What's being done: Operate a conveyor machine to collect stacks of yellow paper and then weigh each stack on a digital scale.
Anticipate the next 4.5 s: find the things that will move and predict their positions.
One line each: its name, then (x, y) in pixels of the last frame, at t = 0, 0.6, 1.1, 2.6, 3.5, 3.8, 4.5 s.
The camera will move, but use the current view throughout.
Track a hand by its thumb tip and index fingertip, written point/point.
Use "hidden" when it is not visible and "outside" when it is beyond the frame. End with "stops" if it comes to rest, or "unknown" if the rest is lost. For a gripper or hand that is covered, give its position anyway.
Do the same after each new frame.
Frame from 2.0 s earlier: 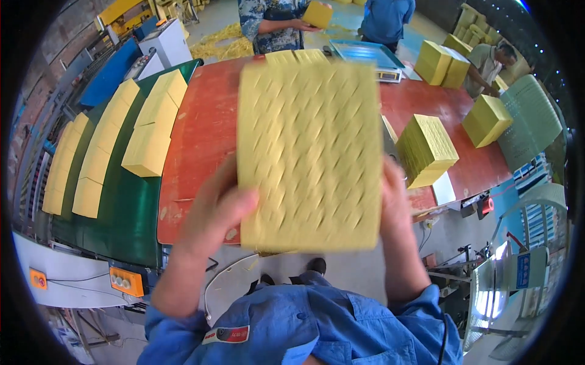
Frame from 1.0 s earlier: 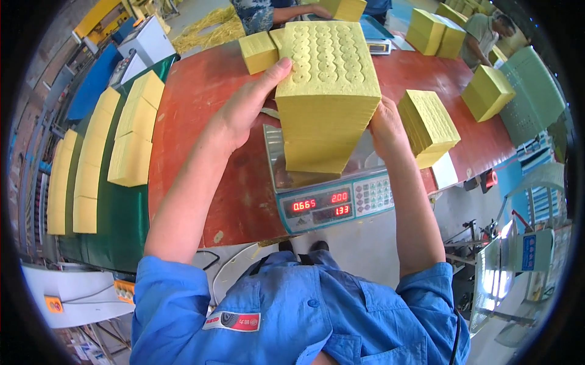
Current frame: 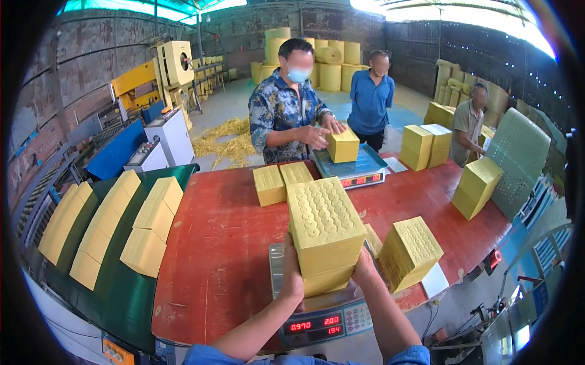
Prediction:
tall stack of yellow paper: (325, 235) (311, 237) (309, 233) (325, 239) stops
left hand: (289, 245)/(300, 234) (294, 229)/(300, 218) (285, 237)/(291, 228) (242, 293)/(245, 277) (296, 312)/(304, 302) (289, 306)/(299, 298) (384, 293)/(389, 287)
right hand: (353, 240)/(341, 233) (337, 226)/(323, 216) (341, 225)/(327, 215) (370, 311)/(360, 312) (365, 297)/(356, 304) (362, 297)/(352, 303) (398, 296)/(389, 296)

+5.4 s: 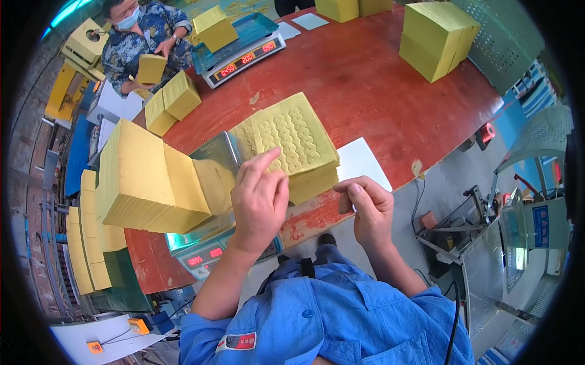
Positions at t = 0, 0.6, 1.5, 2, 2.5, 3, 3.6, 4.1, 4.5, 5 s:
tall stack of yellow paper: (151, 181) (151, 181) (151, 181) (151, 181) (151, 181) (151, 181) (151, 181) (151, 181) (151, 181) (169, 168)
embossed yellow paper sheet: (292, 135) (283, 184) (111, 164) (115, 171) (108, 167) (109, 176) (109, 176) (109, 176) (109, 176) (132, 155)
left hand: (282, 182)/(281, 179) (255, 204)/(263, 198) (98, 180)/(104, 187) (107, 185)/(110, 193) (108, 185)/(113, 192) (117, 237)/(124, 240) (133, 273)/(139, 274) (134, 272)/(141, 271) (105, 252)/(112, 246) (115, 163)/(117, 140)
right hand: (352, 185)/(335, 191) (324, 206)/(323, 187) (133, 145)/(128, 133) (138, 151)/(137, 144) (135, 147)/(131, 145) (146, 246)/(147, 244) (217, 278)/(217, 277) (227, 248)/(227, 260) (210, 172)/(203, 174) (187, 142)/(187, 142)

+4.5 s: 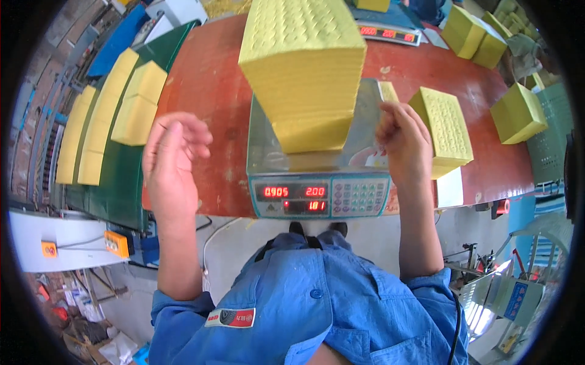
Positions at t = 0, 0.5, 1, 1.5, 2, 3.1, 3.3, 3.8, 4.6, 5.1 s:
tall stack of yellow paper: (304, 68) (305, 72) (303, 118) (308, 116) (298, 112) (507, 131) (502, 126) (498, 121) (503, 113) (492, 110)
embossed yellow paper sheet: (300, 23) (305, 30) (305, 99) (308, 81) (293, 81) (520, 118) (513, 123) (504, 110) (512, 101) (501, 98)
left hand: (170, 123)/(188, 120) (310, 17)/(312, 1) (322, 115)/(340, 64) (313, 89)/(337, 54) (255, 78)/(270, 66) (518, 132)/(511, 115) (522, 123)/(514, 124) (508, 111)/(495, 98) (504, 131)/(520, 115) unknown
right hand: (399, 110)/(383, 105) (341, 65)/(329, 65) (347, 120)/(341, 112) (347, 197)/(338, 189) (330, 180)/(314, 175) (507, 186)/(500, 168) (503, 174)/(494, 161) (499, 151)/(491, 148) (481, 147)/(479, 151) (483, 141)/(482, 146)

